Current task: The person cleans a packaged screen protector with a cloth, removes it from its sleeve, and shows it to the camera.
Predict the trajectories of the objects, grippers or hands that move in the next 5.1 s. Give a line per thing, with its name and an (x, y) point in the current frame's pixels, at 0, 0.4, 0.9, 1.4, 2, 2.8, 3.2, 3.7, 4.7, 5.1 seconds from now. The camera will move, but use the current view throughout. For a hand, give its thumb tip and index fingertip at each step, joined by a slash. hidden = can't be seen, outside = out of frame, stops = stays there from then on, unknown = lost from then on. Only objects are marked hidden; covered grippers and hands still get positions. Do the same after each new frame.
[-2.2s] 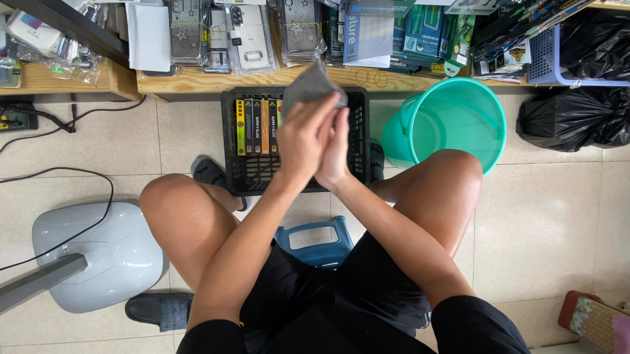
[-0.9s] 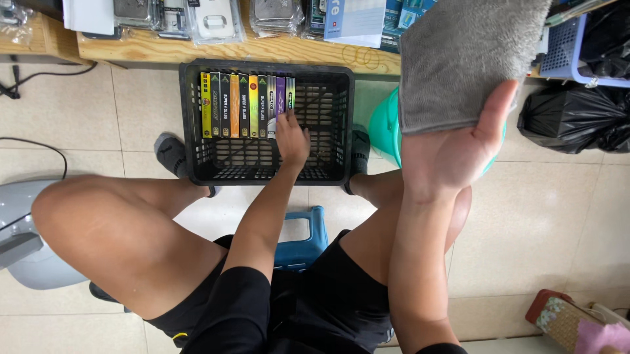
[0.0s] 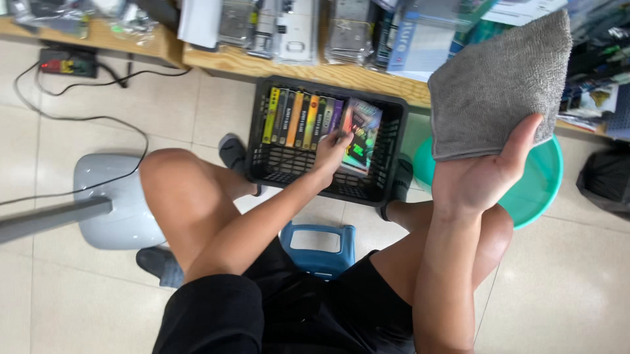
gray cleaning cloth: (497, 90) (313, 135) (345, 85) (376, 111) (379, 94) (343, 140) (286, 145) (360, 82) (330, 87) (382, 94)
glossy screen protector box: (358, 138) (287, 81) (313, 134) (293, 83) (333, 122) (308, 79) (275, 92) (317, 162) (310, 145) (305, 108)
left hand: (346, 133)/(337, 128) (262, 96)/(292, 87) (308, 137)/(333, 106) (279, 102)/(284, 82) (324, 133)/(314, 87) (279, 88)/(280, 68) (250, 69)/(253, 53) (316, 121)/(339, 95) (298, 109)/(296, 86) (275, 78)/(274, 74)
right hand: (527, 124)/(516, 84) (310, 159)/(335, 107) (326, 115)/(348, 58) (410, 126)/(386, 98) (359, 118)/(382, 67) (313, 138)/(337, 108) (266, 182)/(273, 124) (366, 105)/(352, 54) (311, 90)/(320, 80) (416, 109)/(388, 81)

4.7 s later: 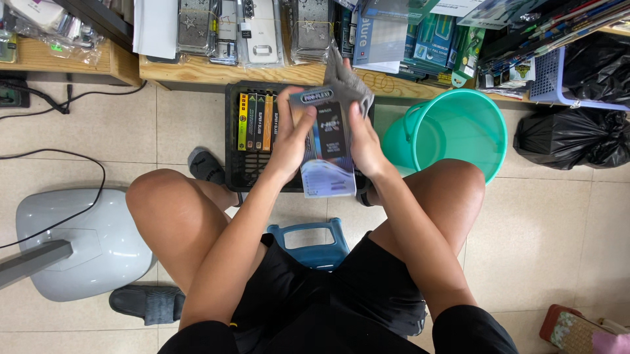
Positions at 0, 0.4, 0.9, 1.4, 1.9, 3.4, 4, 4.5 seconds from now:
gray cleaning cloth: (348, 84) (381, 88) (293, 158) (382, 109) (328, 126) (487, 131) (471, 153) (435, 146)
glossy screen protector box: (323, 141) (304, 111) (272, 100) (269, 82) (303, 133) (309, 115) (311, 120) (305, 113)
left hand: (312, 108)/(302, 90) (278, 85)/(269, 83) (240, 96)/(236, 103) (283, 82)/(250, 64) (313, 116)/(314, 117) (320, 112)/(302, 104) (322, 113)/(304, 109) (315, 112)/(295, 101)
right hand: (339, 86)/(331, 80) (415, 97)/(383, 77) (296, 179)/(278, 150) (408, 118)/(393, 107) (311, 144)/(306, 114) (509, 127)/(510, 138) (492, 142)/(493, 135) (490, 115)/(485, 114)

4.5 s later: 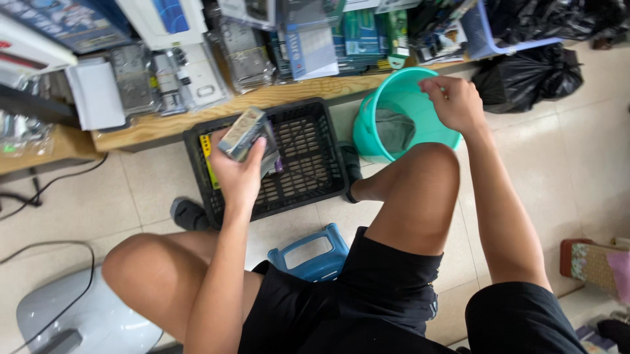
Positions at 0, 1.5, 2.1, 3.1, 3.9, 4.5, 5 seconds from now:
glossy screen protector box: (250, 141) (262, 145) (263, 142) (231, 133) (251, 144) (264, 139) (237, 109)
stack of screen protectors in white sleeves: hidden hidden hidden (230, 128) (259, 136) (273, 134) (278, 123)
left hand: (259, 138)/(237, 133) (280, 160)/(251, 121) (286, 155)/(255, 133) (267, 145)/(202, 112) (290, 160)/(227, 110) (286, 154)/(256, 117) (274, 131)/(204, 114)
right hand: (424, 90)/(420, 90) (274, 139)/(270, 126) (279, 120)/(279, 121) (266, 157)/(264, 146) (271, 165)/(270, 128) (262, 145)/(268, 127) (293, 104)/(280, 101)

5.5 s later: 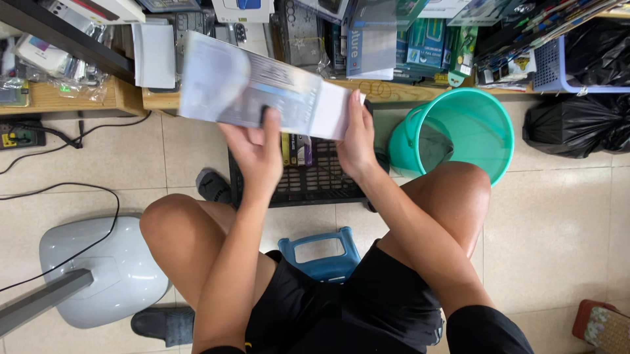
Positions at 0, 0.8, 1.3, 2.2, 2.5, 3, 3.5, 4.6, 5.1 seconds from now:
glossy screen protector box: (252, 87) (268, 117) (289, 191) (277, 173) (250, 176) stops
stack of screen protectors in white sleeves: (333, 111) (382, 63) (373, 70) (357, 74) (344, 97) (319, 164) (291, 112) (304, 96) (301, 94)
left hand: (280, 110)/(246, 91) (245, 109)/(264, 114) (286, 181)/(274, 190) (287, 164)/(264, 169) (274, 112)/(282, 112) (297, 167)/(346, 169) (260, 124)/(269, 110) (301, 101)/(288, 93) (273, 102)/(275, 96)
right hand: (354, 92)/(331, 99) (433, 59)/(411, 71) (424, 69)/(402, 70) (402, 72)/(391, 75) (382, 76)/(380, 80) (331, 160)/(321, 128) (297, 133)/(300, 119) (320, 119)/(321, 130) (325, 111)/(323, 126)

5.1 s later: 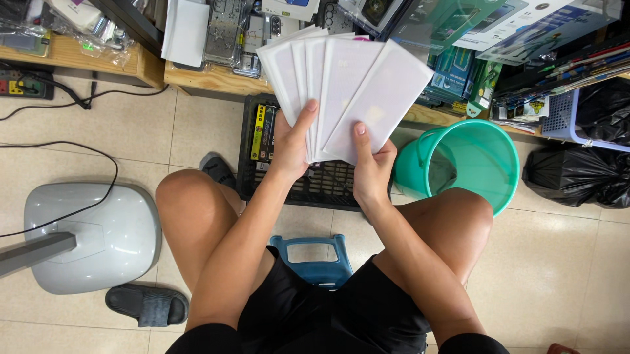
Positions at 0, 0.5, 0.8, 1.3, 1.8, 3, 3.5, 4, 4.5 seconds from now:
stack of screen protectors in white sleeves: (340, 96) (337, 94) (332, 94) (340, 95) (347, 91) (346, 81) (342, 103) (314, 109) (315, 112)
left hand: (314, 100)/(315, 94) (317, 98)/(316, 96) (305, 95)/(307, 96) (304, 91)/(315, 94) (316, 90)/(323, 91) (304, 92)/(317, 89) (353, 116)/(336, 99) (349, 120)/(306, 87) (351, 129)/(300, 66)
right hand: (358, 118)/(352, 132) (363, 110)/(359, 121) (364, 110)/(358, 121) (362, 113)/(354, 123) (370, 113)/(362, 123) (377, 112)/(369, 119) (335, 128)/(346, 126) (332, 139)/(340, 124) (324, 149)/(335, 112)

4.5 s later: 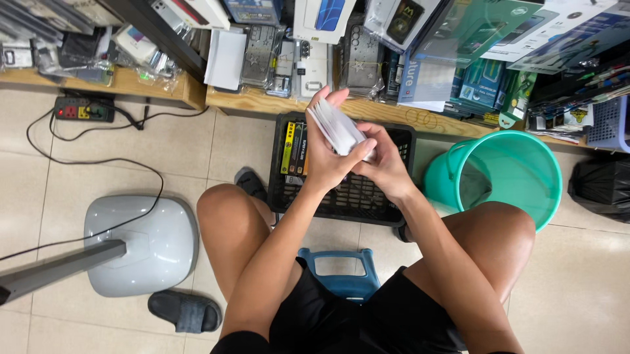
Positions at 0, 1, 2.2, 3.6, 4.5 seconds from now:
stack of screen protectors in white sleeves: (340, 129) (361, 148) (352, 142) (318, 148) (296, 149)
left hand: (373, 144)/(325, 88) (393, 173)/(370, 116) (392, 156)/(317, 100) (376, 167)/(362, 142) (388, 183)/(380, 154)
right hand: (349, 163)/(359, 128) (347, 173)/(362, 123) (362, 159)/(366, 123) (310, 150)/(321, 148) (314, 196)/(316, 183)

